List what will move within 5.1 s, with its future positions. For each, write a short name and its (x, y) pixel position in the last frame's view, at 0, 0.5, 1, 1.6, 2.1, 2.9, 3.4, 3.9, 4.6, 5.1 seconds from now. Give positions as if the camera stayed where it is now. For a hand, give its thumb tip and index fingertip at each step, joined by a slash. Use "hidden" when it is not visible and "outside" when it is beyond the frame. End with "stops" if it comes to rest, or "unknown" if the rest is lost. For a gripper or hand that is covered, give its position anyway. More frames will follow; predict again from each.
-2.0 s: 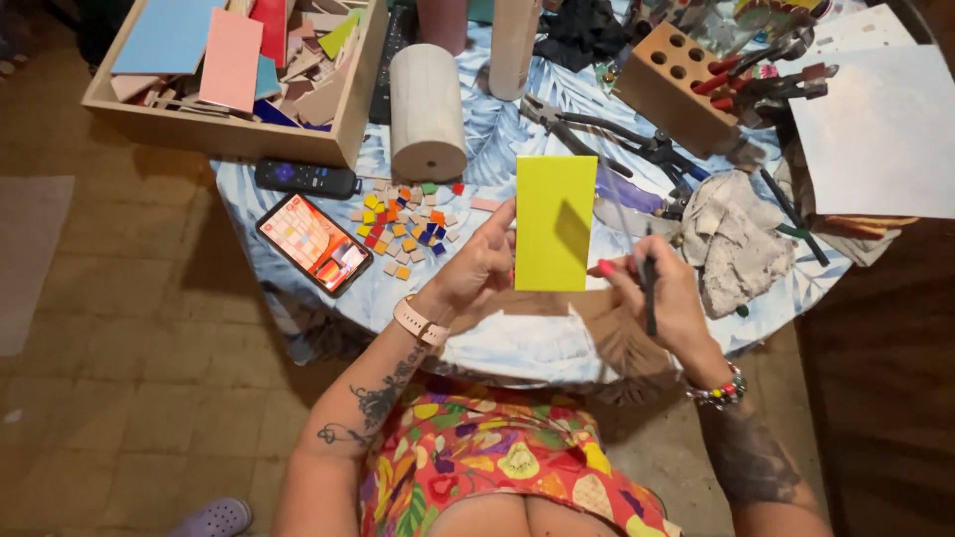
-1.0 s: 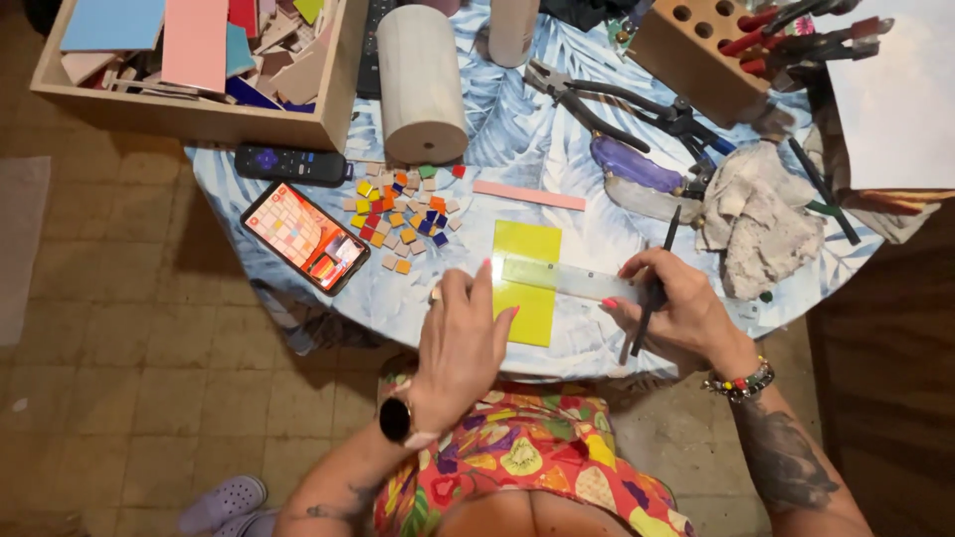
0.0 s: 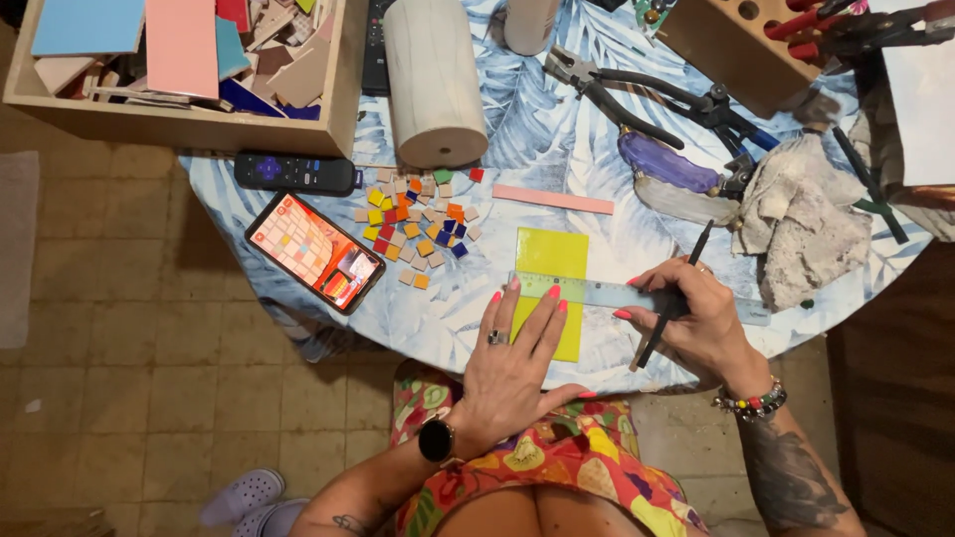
lime-green rectangular tile: (549, 295) (549, 294) (546, 293) (544, 293) (544, 293) (545, 293) (553, 299) (579, 315) (566, 305) (568, 299)
clear plastic ruler: (639, 298) (638, 297) (633, 298) (633, 297) (633, 296) (631, 298) (696, 252) (690, 258) (579, 296) (583, 290)
black pencil: (675, 294) (675, 294) (694, 272) (606, 247) (602, 251) (649, 300) (751, 303) (776, 317) (684, 307) (682, 300)
left hand: (591, 392)/(564, 306) (590, 390)/(564, 307) (585, 405)/(571, 306) (583, 400)/(564, 309) (582, 399)/(563, 308) (583, 402)/(568, 305) (595, 359)/(531, 283) (516, 355)/(589, 281) (601, 397)/(566, 313) (596, 389)/(556, 320)
right hand: (623, 318)/(648, 290) (623, 316)/(648, 288) (669, 245)/(620, 215) (553, 258)/(551, 263) (549, 261)/(544, 266) (626, 281)/(616, 269) (723, 283)/(763, 269) (723, 311)/(772, 294) (636, 301)/(671, 302) (636, 296)/(673, 296)

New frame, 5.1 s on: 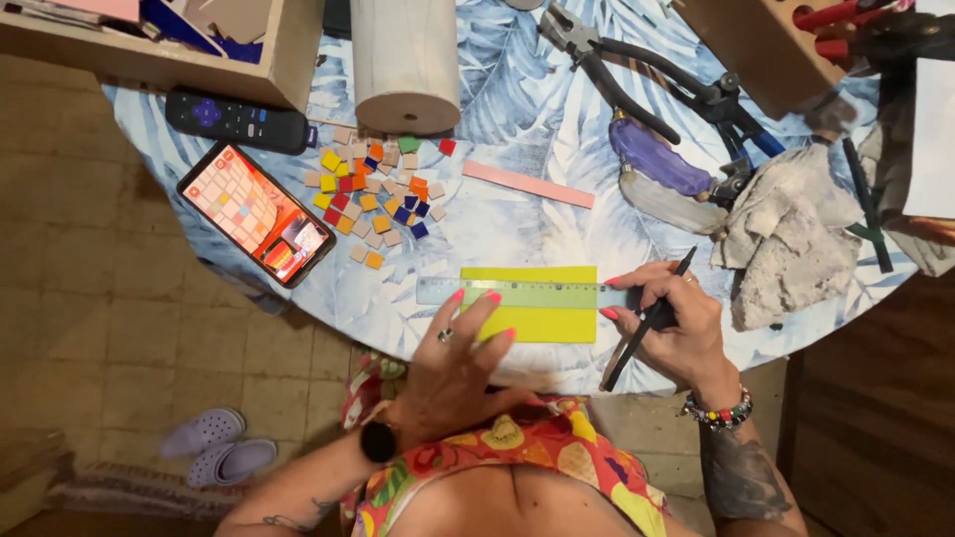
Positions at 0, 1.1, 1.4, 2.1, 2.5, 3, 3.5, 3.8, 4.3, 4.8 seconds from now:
left hand: (544, 403)/(512, 327) (463, 369)/(453, 315) (492, 407)/(476, 330) (510, 426)/(466, 357) (489, 428)/(456, 347) (522, 418)/(500, 349) (521, 402)/(526, 328) (527, 396)/(524, 327) stops

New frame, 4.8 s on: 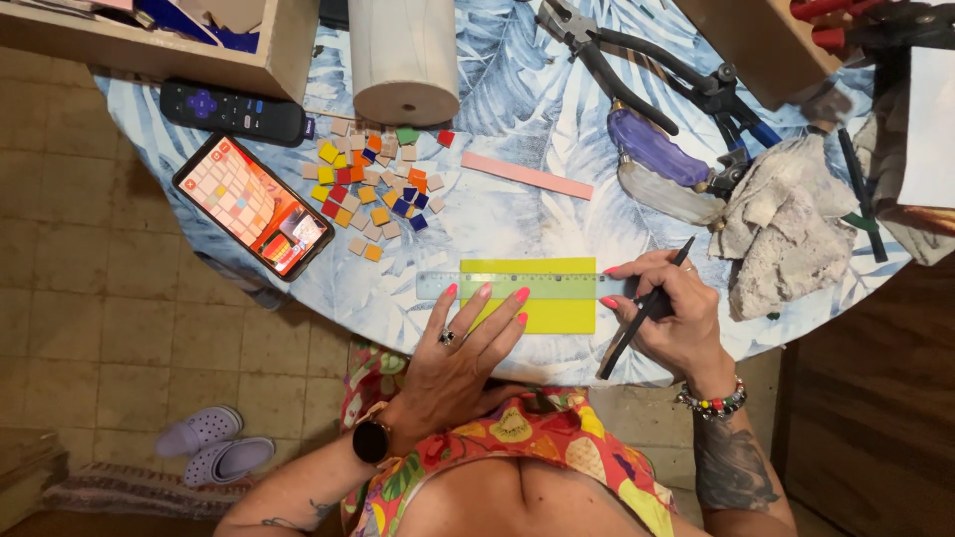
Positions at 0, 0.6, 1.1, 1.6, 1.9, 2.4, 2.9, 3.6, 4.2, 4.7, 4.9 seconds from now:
clear plastic ruler: (545, 286) (540, 288) (548, 291) (548, 291) (550, 292) (544, 289) (547, 290) (658, 238) (641, 228) (627, 220) (627, 220)
black pencil: (648, 307) (613, 275) (539, 250) (536, 257) (538, 272) (630, 264) (685, 268) (675, 294) (562, 150) stops
glass cutter with clear whitish handle: (667, 195) (667, 195) (667, 195) (667, 195) (667, 195) (667, 195) (667, 195) (667, 195) (659, 188) (653, 183) (690, 187)
left hand: (533, 386)/(525, 315) (531, 392)/(520, 322) (522, 393)/(521, 325) (523, 392)/(521, 322) (521, 391)/(520, 323) (525, 390)/(522, 321) (527, 390)/(526, 322) (502, 370)/(481, 314) (491, 368)/(467, 304) (483, 361)/(462, 288) (482, 362)/(463, 284)
right hand: (603, 293)/(639, 301) (543, 271)/(530, 248) (460, 269)/(466, 273) (463, 276)/(466, 280) (470, 285)/(480, 282) (570, 282)/(575, 280) (650, 271)/(623, 263) (660, 279)/(695, 261) (584, 201)/(632, 191) (645, 213)/(670, 197) (672, 214)/(685, 199)

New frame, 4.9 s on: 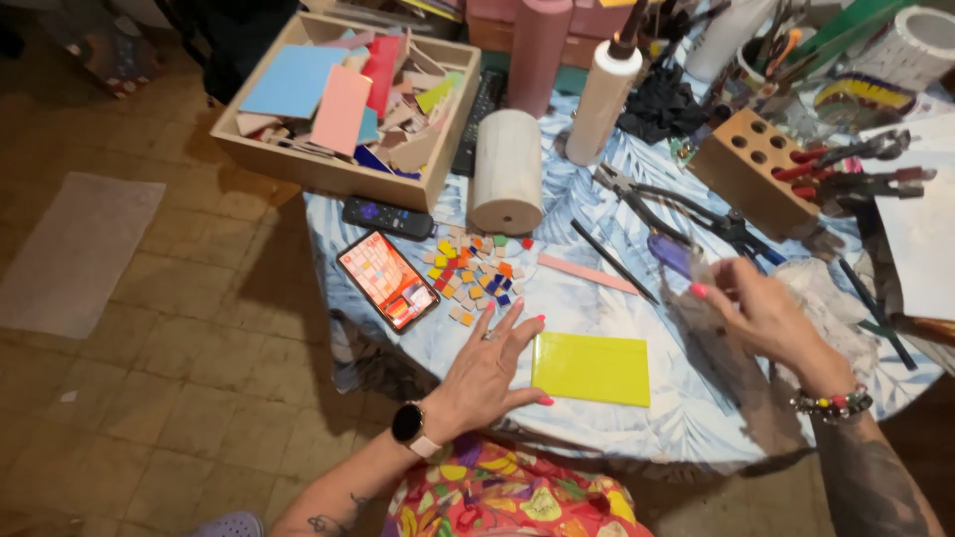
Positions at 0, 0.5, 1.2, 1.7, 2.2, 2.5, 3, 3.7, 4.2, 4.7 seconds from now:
glass cutter with clear whitish handle: (713, 286) (685, 348) (690, 378) (684, 378) (682, 379) (672, 376) (671, 378) (661, 375) (656, 374) (651, 373)
left hand: (548, 399)/(540, 325) (542, 395)/(543, 319) (546, 407)/(528, 325) (546, 407)/(531, 322) (546, 401)/(530, 323) (549, 409)/(528, 322) (554, 440)/(525, 322) (552, 442)/(525, 326) (548, 444)/(524, 328) (547, 448)/(526, 329)
right hand: (698, 293)/(708, 287) (670, 354)/(667, 332) (679, 377)/(680, 356) (676, 377)/(675, 354) (676, 372)/(684, 364) (663, 371)/(685, 369) (664, 376)/(681, 368) (659, 374)/(678, 366) (651, 372)/(671, 366) (648, 375)/(665, 365)

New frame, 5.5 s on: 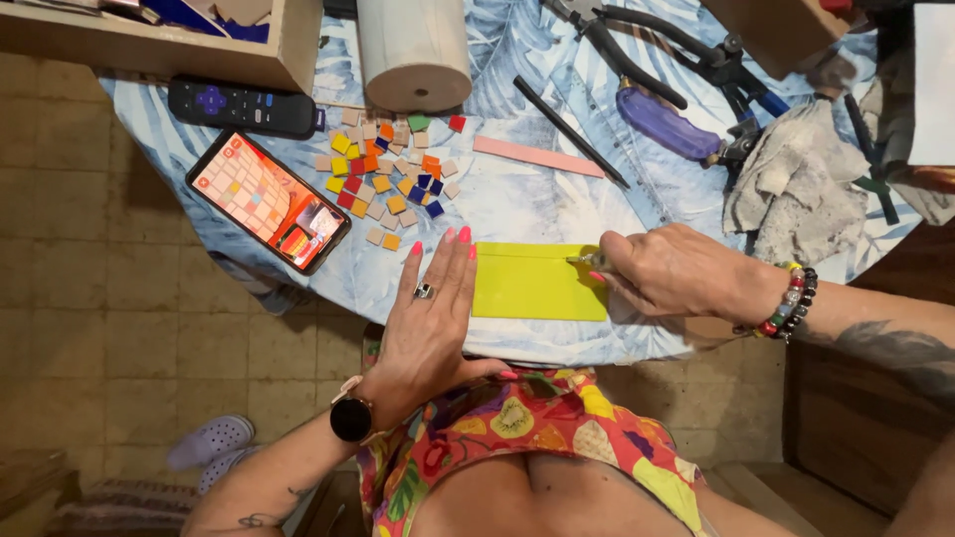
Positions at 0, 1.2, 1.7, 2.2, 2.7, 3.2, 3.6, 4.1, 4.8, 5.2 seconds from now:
lime-green rectangular tile: (539, 282) (529, 283) (527, 285) (523, 285) (525, 289) (545, 296) (545, 296) (552, 295) (656, 320) (601, 307)
glass cutter with clear whitish handle: (603, 261) (554, 261) (531, 261) (499, 258) (488, 267) (637, 256) (574, 282) (708, 278) (762, 282) (762, 282)
black-handled pliers: (612, 34) (612, 34) (612, 34) (612, 34) (612, 34) (612, 34) (612, 34) (612, 34) (617, 36) (634, 30)
left hand: (502, 376)/(476, 254) (512, 382)/(467, 256) (505, 380)/(467, 259) (500, 379)/(465, 258) (504, 378)/(466, 263) (497, 349)/(472, 254) (493, 338)/(481, 251) (500, 336)/(489, 245) (676, 366)/(639, 234) (588, 317)/(595, 227)
right hand: (603, 283)/(623, 265) (562, 278)/(580, 265) (547, 276)/(564, 264) (525, 282)/(540, 264) (508, 284)/(524, 258) (570, 244)/(583, 214) (549, 260)/(572, 232) (684, 253)/(708, 231) (633, 88)/(676, 27) (644, 56)/(674, 29)

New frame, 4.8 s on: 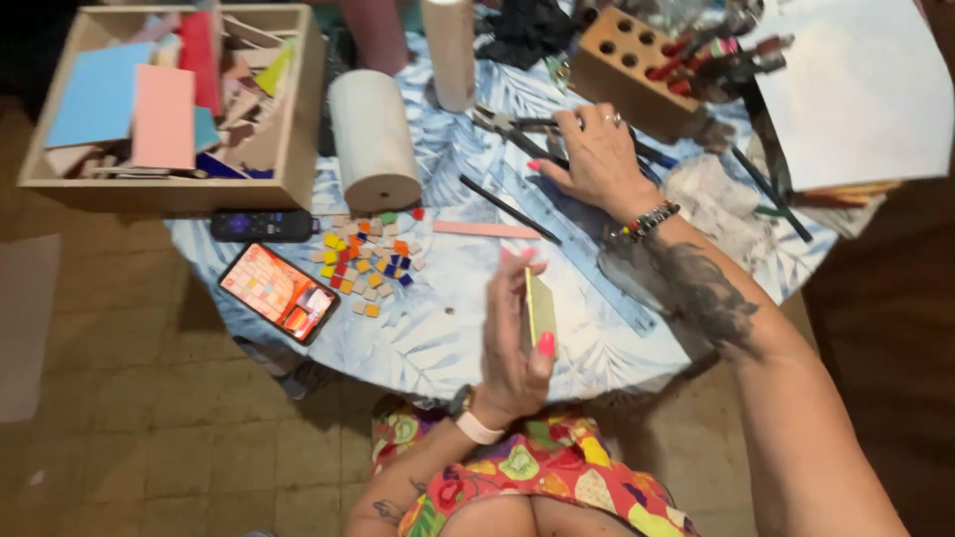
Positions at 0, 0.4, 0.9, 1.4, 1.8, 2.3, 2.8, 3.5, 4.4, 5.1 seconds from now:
lime-green rectangular tile: (540, 316) (506, 317) (361, 262) (369, 263) (391, 264) (397, 262) (401, 259) (408, 258) (415, 262) (416, 284)
black-handled pliers: (531, 134) (541, 129) (574, 240) (536, 254) (527, 256) (528, 255) (530, 254) (538, 255) (547, 263) (549, 290)
left hand: (551, 345)/(517, 255) (477, 314)/(500, 260) (259, 275)/(305, 227) (265, 276)/(315, 227) (289, 273)/(333, 216) (297, 266)/(341, 212) (304, 265)/(347, 210) (322, 262)/(361, 212) (320, 264)/(369, 214) (357, 273)/(374, 230)
right hand: (540, 166)/(559, 121) (540, 143)/(557, 122) (596, 258)/(582, 274) (559, 266)/(542, 272) (546, 268)/(568, 283) (548, 266)/(569, 281) (548, 264)/(566, 279) (548, 284)/(541, 222) (569, 285)/(565, 282) (563, 314)/(529, 281)

